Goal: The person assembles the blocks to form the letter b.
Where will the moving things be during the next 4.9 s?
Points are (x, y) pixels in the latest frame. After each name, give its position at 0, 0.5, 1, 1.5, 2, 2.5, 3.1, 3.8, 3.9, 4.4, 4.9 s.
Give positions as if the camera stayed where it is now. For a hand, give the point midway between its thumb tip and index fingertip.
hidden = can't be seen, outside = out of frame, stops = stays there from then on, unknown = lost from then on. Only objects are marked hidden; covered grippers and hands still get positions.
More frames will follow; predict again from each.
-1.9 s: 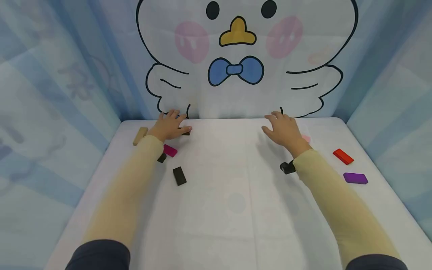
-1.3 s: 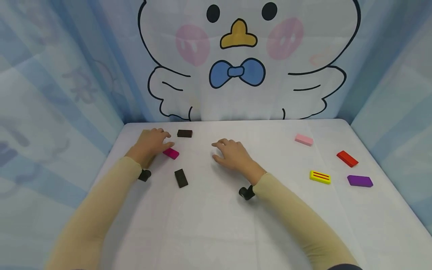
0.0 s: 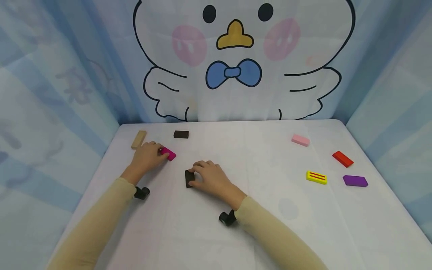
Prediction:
dark brown block: (190, 178) (207, 180) (222, 188) (227, 191) stops
magenta block: (168, 154) (169, 153) (170, 153) (173, 153) (183, 151) (196, 151) (208, 153) (219, 159) (220, 160) (224, 165) (225, 169)
left hand: (166, 151) (168, 151) (169, 152) (172, 151) (183, 149) (195, 149) (207, 151) (218, 156) (219, 157) (224, 161) (225, 166)
right hand: (191, 176) (208, 179) (223, 186) (229, 188) (230, 189) (230, 189) (231, 187) stops

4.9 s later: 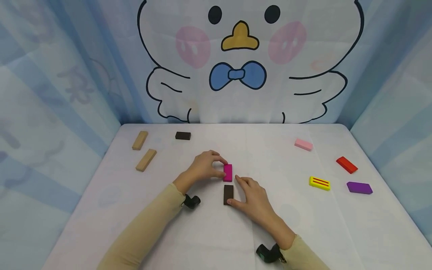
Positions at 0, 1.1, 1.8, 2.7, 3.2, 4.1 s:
left hand: (227, 169) (222, 170) (182, 160) (150, 157) (146, 159) (156, 157)

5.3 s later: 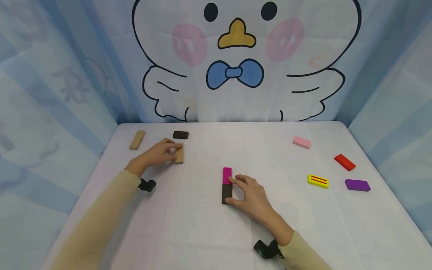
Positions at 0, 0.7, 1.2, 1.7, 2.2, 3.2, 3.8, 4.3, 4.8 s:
natural wood block: (179, 154) (196, 152) (206, 151) (219, 152) (226, 156) stops
left hand: (182, 151) (197, 150) (207, 149) (220, 150) (227, 154) (226, 156) (196, 142) (154, 133) (137, 139)

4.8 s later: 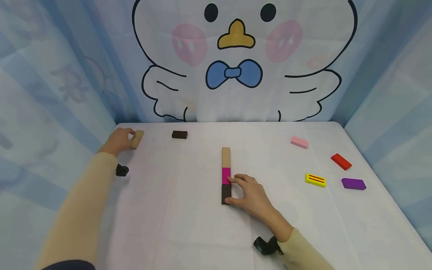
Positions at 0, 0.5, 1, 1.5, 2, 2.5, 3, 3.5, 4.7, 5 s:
natural wood block: (137, 140) (137, 142) (139, 146) (149, 149) (163, 151) (179, 150) (196, 146) (205, 143) (220, 138) (223, 138)
left hand: (136, 138) (135, 142) (139, 145) (148, 148) (163, 149) (180, 148) (196, 145) (204, 142) (220, 138) (223, 138)

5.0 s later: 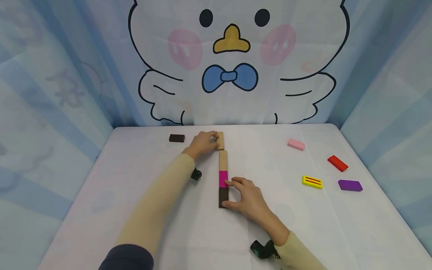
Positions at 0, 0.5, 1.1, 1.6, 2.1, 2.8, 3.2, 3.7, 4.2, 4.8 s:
dark brown block: (177, 138) (177, 138) (177, 138) (177, 138) (180, 137) (209, 129) (223, 131) (224, 130) (224, 130) (228, 130)
left hand: (220, 140) (224, 141) (223, 146) (210, 144) (184, 139) (211, 132) (225, 131) (228, 150) (225, 166) (226, 170)
right hand: (226, 192) (226, 192) (226, 195) (225, 194) (227, 189) (230, 189) (231, 187) (244, 154) (239, 135) (235, 135)

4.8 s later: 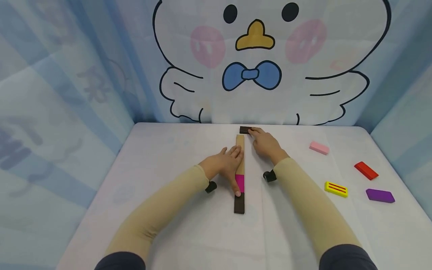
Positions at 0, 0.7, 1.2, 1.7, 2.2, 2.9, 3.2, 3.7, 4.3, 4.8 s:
dark brown block: (246, 130) (259, 143) (258, 150) (256, 155) (253, 157) stops
right hand: (254, 135) (263, 145) (263, 152) (260, 153) (257, 154) (256, 155) (256, 154) (271, 151) (316, 142) (316, 147)

